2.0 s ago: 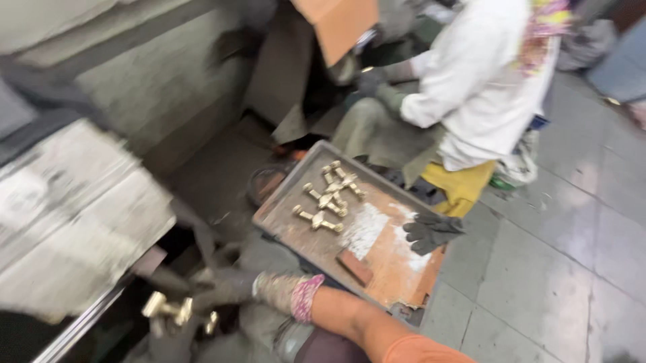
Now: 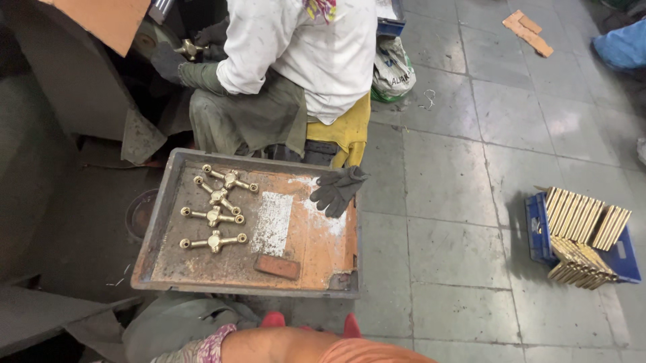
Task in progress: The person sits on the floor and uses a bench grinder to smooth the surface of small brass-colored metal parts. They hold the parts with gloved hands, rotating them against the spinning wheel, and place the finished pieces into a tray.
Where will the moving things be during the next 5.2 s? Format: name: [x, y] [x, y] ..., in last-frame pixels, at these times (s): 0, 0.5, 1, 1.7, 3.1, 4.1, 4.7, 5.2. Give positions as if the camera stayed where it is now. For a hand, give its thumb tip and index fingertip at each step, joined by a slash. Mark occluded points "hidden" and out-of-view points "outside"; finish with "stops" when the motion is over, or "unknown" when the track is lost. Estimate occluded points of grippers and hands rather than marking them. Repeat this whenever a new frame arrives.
brass faucet body fitting: hidden outside outside outside outside outside [114, 361] outside

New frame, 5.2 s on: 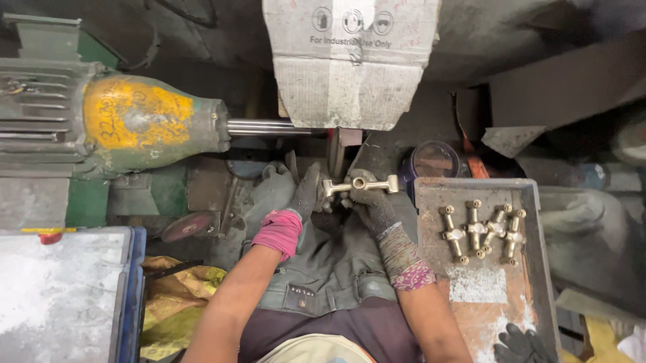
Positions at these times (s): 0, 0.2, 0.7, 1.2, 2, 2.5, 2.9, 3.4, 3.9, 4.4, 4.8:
left hand: [316, 165]/[327, 187] [316, 164]/[328, 181] [323, 169]/[330, 173] [320, 173]/[329, 187] [321, 170]/[329, 185] [319, 168]/[327, 183] [320, 164]/[328, 172] [324, 170]/[331, 179] [328, 177]/[331, 182] [336, 188]/[330, 181] [327, 177]/[332, 188]
right hand: [355, 191]/[353, 177] [353, 190]/[351, 172] [366, 174]/[352, 169] [357, 167]/[347, 175] [360, 166]/[352, 171] [360, 182]/[351, 175] [356, 191]/[354, 174] [360, 184]/[361, 177] [359, 176]/[360, 175] [365, 180]/[357, 176] [365, 182]/[362, 178]

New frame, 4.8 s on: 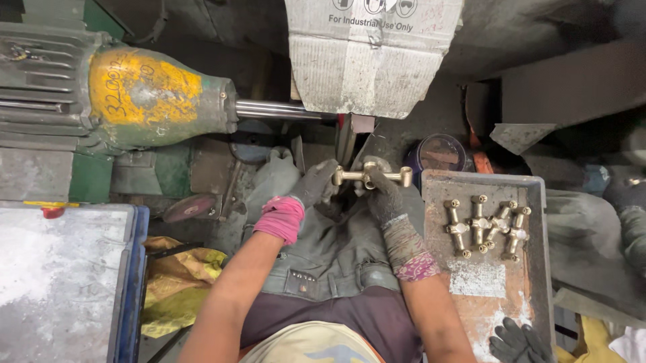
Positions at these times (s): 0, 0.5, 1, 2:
left hand: [334, 164]/[338, 175] [337, 164]/[340, 165] [329, 165]/[335, 182] [329, 149]/[338, 164]
right hand: [373, 171]/[369, 167] [377, 151]/[364, 148] [374, 154]/[363, 161] [375, 149]/[366, 146]

